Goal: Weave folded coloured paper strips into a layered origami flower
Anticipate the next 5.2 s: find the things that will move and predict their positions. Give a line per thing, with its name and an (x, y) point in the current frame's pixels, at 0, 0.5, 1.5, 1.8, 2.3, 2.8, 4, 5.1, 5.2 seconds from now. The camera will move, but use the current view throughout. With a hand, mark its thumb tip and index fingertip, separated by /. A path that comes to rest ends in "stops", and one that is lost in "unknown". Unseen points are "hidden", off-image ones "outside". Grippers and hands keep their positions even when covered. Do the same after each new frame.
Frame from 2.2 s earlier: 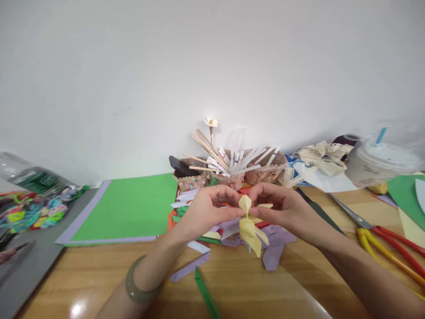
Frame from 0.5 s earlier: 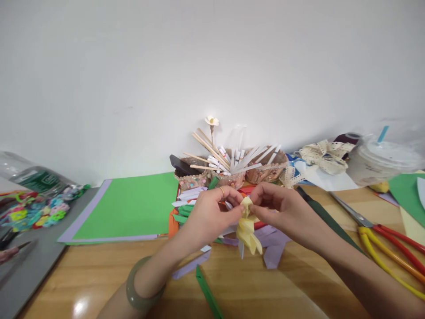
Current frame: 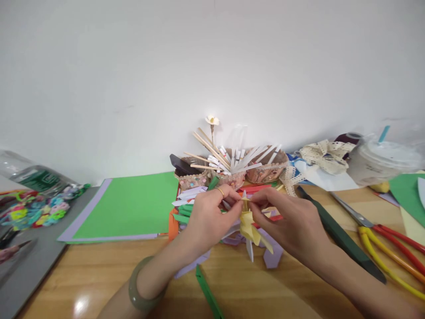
yellow and lilac origami flower: (248, 223) (247, 218) (245, 199) (245, 202) (243, 203) (242, 203) (242, 195) stops
left hand: (239, 202)/(242, 203) (239, 204)/(242, 207) (239, 195)/(243, 198) (242, 200)/(249, 201) (234, 197)/(243, 199) (228, 194)/(238, 197) (225, 181)/(225, 175) (240, 199)/(249, 193) (239, 199)/(248, 191)
right hand: (256, 203)/(253, 208) (253, 204)/(252, 209) (259, 194)/(260, 195) (255, 200)/(252, 205) (254, 197)/(259, 201) (254, 198)/(258, 200) (261, 197)/(246, 185) (261, 208)/(242, 196) (261, 208)/(243, 193)

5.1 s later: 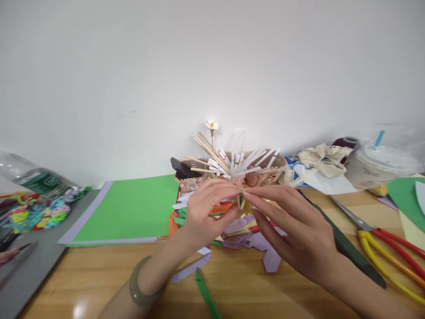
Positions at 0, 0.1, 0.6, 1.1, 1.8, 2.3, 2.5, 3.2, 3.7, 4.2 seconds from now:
yellow and lilac origami flower: (242, 199) (241, 199) (246, 204) (245, 206) (246, 230) (244, 230) (243, 226) (244, 228) (245, 232) (245, 228)
left hand: (238, 203)/(247, 196) (238, 202)/(247, 195) (244, 206)/(247, 202) (244, 208)/(244, 206) (250, 220)/(237, 211) (245, 218)/(239, 206) (243, 214)/(240, 204) (246, 210)/(241, 206) (246, 210)/(241, 208) (237, 209)/(240, 208)
right hand: (259, 211)/(240, 199) (259, 211)/(240, 196) (253, 207)/(252, 209) (254, 207)/(253, 210) (248, 212)/(256, 218) (247, 214)/(250, 213) (248, 211)/(247, 214) (249, 208)/(251, 216) (249, 210)/(249, 216) (255, 208)/(249, 213)

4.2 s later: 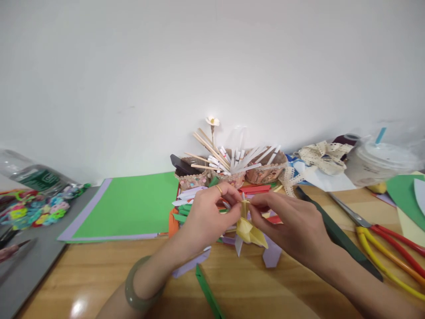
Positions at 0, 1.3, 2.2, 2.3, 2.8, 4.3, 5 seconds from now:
yellow and lilac origami flower: (246, 224) (243, 198) (245, 195) (245, 195) (249, 196) (246, 194) (248, 199)
left hand: (238, 206)/(241, 204) (239, 198)/(245, 198) (230, 191)/(238, 195) (229, 190)/(237, 194) (237, 206)/(254, 197) (233, 199)/(243, 201) (238, 204)/(238, 207)
right hand: (256, 204)/(250, 210) (253, 201)/(255, 202) (258, 191)/(265, 194) (259, 191)/(268, 194) (262, 185)/(269, 190) (259, 200)/(258, 191) (259, 199)/(257, 194)

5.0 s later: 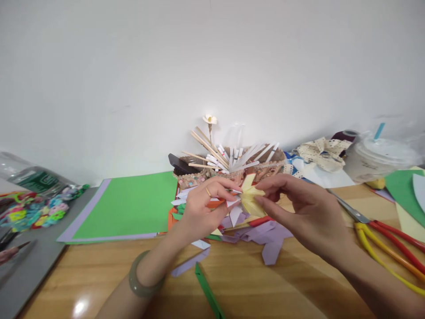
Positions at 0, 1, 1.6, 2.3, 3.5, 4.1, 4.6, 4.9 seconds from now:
yellow and lilac origami flower: (246, 197) (240, 193) (241, 211) (241, 193) (232, 206) (244, 203) (248, 218) (249, 222)
left hand: (236, 202)/(235, 205) (232, 197)/(228, 195) (234, 202)/(224, 196) (226, 192)/(211, 189) (240, 197)/(236, 185) (245, 204)/(239, 197) (253, 209)/(240, 198) (255, 211)/(238, 199)
right hand: (257, 197)/(255, 192) (249, 203)/(257, 202) (254, 205)/(263, 216) (264, 206)/(255, 186) (247, 227)/(239, 217) (252, 204)/(245, 195) (255, 199)/(254, 203) (250, 205)/(252, 207)

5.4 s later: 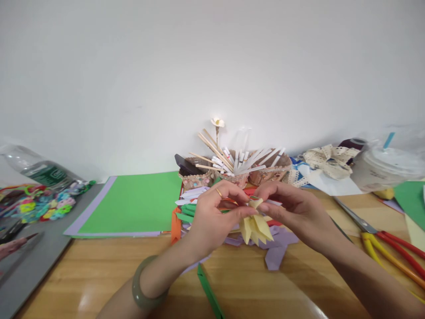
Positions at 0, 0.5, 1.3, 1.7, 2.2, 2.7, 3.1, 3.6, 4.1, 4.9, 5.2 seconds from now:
yellow and lilac origami flower: (254, 222) (255, 222) (254, 225) (254, 222) (253, 222) (255, 222) (248, 189) (251, 196) (250, 197) (248, 189) (238, 198)
left hand: (258, 209)/(247, 205) (256, 206)/(243, 204) (249, 207)/(249, 204) (251, 207)/(245, 206) (250, 210)/(246, 207) (248, 203)/(251, 195) (240, 198)/(246, 199) (241, 201)/(247, 203) (240, 195)/(236, 194) (234, 189)/(224, 185) (227, 190)/(223, 189)
right hand: (256, 204)/(259, 207) (257, 204)/(256, 205) (266, 207)/(262, 212) (261, 206)/(257, 207) (260, 206)/(256, 209) (263, 202)/(258, 208) (258, 199)/(258, 204) (261, 196)/(269, 211) (260, 193)/(265, 207) (277, 184)/(278, 180) (250, 222)/(246, 176)

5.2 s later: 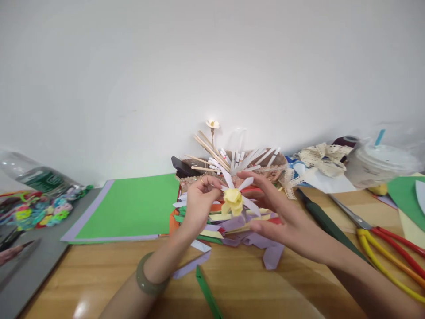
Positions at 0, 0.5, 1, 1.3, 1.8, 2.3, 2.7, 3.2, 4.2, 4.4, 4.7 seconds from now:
yellow and lilac origami flower: (234, 198) (242, 196) (244, 194) (243, 192) (243, 187) (246, 187) (249, 190) (246, 197) (249, 200) (249, 206) (247, 203)
left hand: (222, 191)/(219, 189) (224, 199)/(226, 193) (230, 189)/(232, 177) (234, 196)/(240, 179) (240, 195)/(230, 190) (249, 201)/(240, 212) (249, 209)/(236, 217) (245, 210)/(230, 217) (245, 210)/(245, 193) (243, 206)/(249, 199) (234, 197)/(241, 193)
right hand: (244, 223)/(240, 176) (245, 205)/(238, 185) (246, 205)/(238, 185) (243, 201)/(237, 179) (252, 197)/(254, 198) (255, 194)/(258, 198) (258, 192)/(262, 199) (259, 192)/(266, 201) (250, 206)/(241, 195) stops

